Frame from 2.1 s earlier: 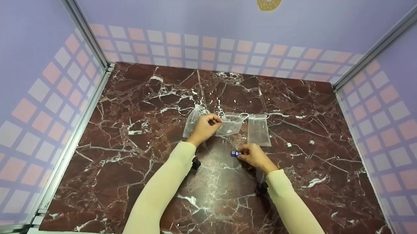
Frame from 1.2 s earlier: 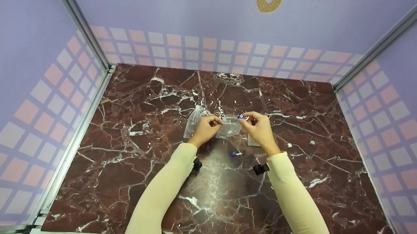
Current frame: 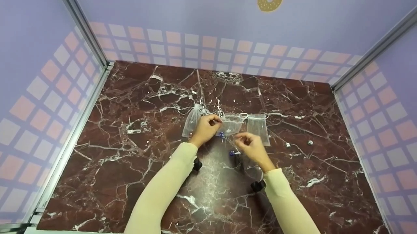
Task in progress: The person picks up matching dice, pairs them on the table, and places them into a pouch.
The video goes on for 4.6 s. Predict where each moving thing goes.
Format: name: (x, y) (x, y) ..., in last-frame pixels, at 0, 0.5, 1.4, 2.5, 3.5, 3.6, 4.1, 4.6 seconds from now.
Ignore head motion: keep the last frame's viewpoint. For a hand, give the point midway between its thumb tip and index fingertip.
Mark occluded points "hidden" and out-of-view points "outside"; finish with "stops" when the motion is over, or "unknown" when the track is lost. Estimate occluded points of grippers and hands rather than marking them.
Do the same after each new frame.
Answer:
blue die: (232, 153) (233, 153) (235, 136) (238, 120) (231, 136) stops
left hand: (219, 121) (219, 121) (219, 123) (220, 123) (220, 119) (220, 121) (206, 118) (198, 114)
right hand: (233, 138) (230, 150) (231, 135) (235, 118) (243, 121) (243, 121) (252, 122) (257, 122)

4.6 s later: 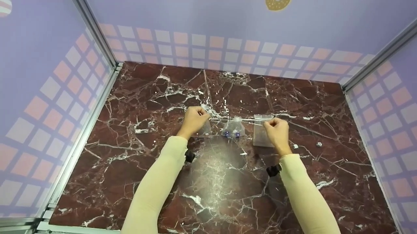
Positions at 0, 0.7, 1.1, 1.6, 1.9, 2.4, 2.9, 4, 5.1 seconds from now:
sheer white drawstring pouch: (234, 129) (231, 118) stops
left hand: (204, 114) (212, 112) (233, 117) (252, 126) (259, 130) (259, 134) stops
right hand: (264, 123) (268, 125) (280, 132) (292, 142) (293, 145) (292, 145) (292, 144) (292, 145) (288, 141)

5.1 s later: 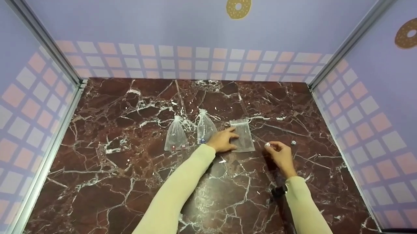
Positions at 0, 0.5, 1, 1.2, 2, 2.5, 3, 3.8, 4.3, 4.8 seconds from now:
white die: (268, 144) (256, 142) (234, 153) (227, 159) (212, 169) stops
right hand: (264, 143) (253, 141) (231, 152) (223, 158) (210, 167) (212, 164) (237, 146) (278, 133) (291, 137) (290, 141)

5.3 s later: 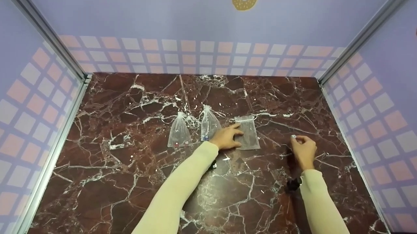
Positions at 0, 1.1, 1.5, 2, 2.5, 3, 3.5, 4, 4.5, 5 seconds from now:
sheer white drawstring pouch: (248, 133) (248, 133) (248, 133) (248, 133) (248, 133) (244, 134) (244, 131) (241, 135) (238, 142) (237, 144)
white die: (294, 136) (227, 160) (219, 164) stops
left hand: (240, 137) (240, 136) (240, 137) (240, 136) (241, 136) (233, 125) (235, 121) (231, 128) (231, 132) (230, 133)
right hand: (290, 135) (225, 159) (219, 163) (217, 162) (245, 136) (249, 128) (248, 125) (246, 123) (245, 129) (243, 131)

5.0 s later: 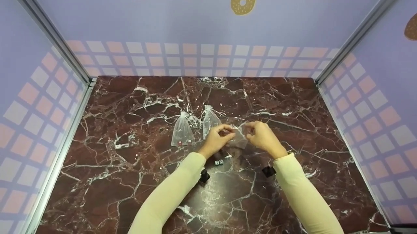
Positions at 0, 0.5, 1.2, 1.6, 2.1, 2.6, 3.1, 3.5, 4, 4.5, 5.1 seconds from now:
white die: (221, 162) (221, 162) (221, 162) (221, 162) (221, 163) (223, 159) (232, 141) (246, 127) (231, 139) (230, 139) (228, 139)
right hand: (244, 128) (238, 129) (232, 141) (219, 161) (220, 162) (220, 159) (230, 140) (243, 126) (243, 126) (226, 144) (213, 164)

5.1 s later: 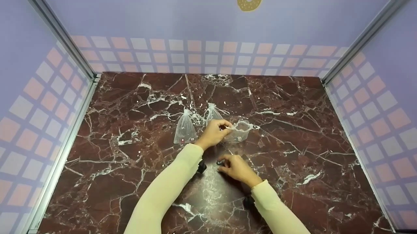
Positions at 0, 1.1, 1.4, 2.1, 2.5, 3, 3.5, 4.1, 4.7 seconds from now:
sheer white drawstring pouch: (240, 131) (240, 132) (241, 131) (239, 133) (239, 133) (239, 132) (248, 132) stops
white die: (220, 162) (216, 168) (227, 147) (246, 124) (236, 140) (239, 139) (249, 140) stops
white die: (231, 138) (230, 139) (230, 140) (231, 140) (230, 140) (230, 140) (239, 141) stops
left hand: (230, 127) (231, 128) (231, 128) (231, 128) (230, 128) (230, 128) (233, 123) (232, 121) (222, 115)
right hand: (216, 162) (215, 166) (225, 146) (244, 123) (253, 122) (251, 128) (261, 125) (267, 122) (276, 117)

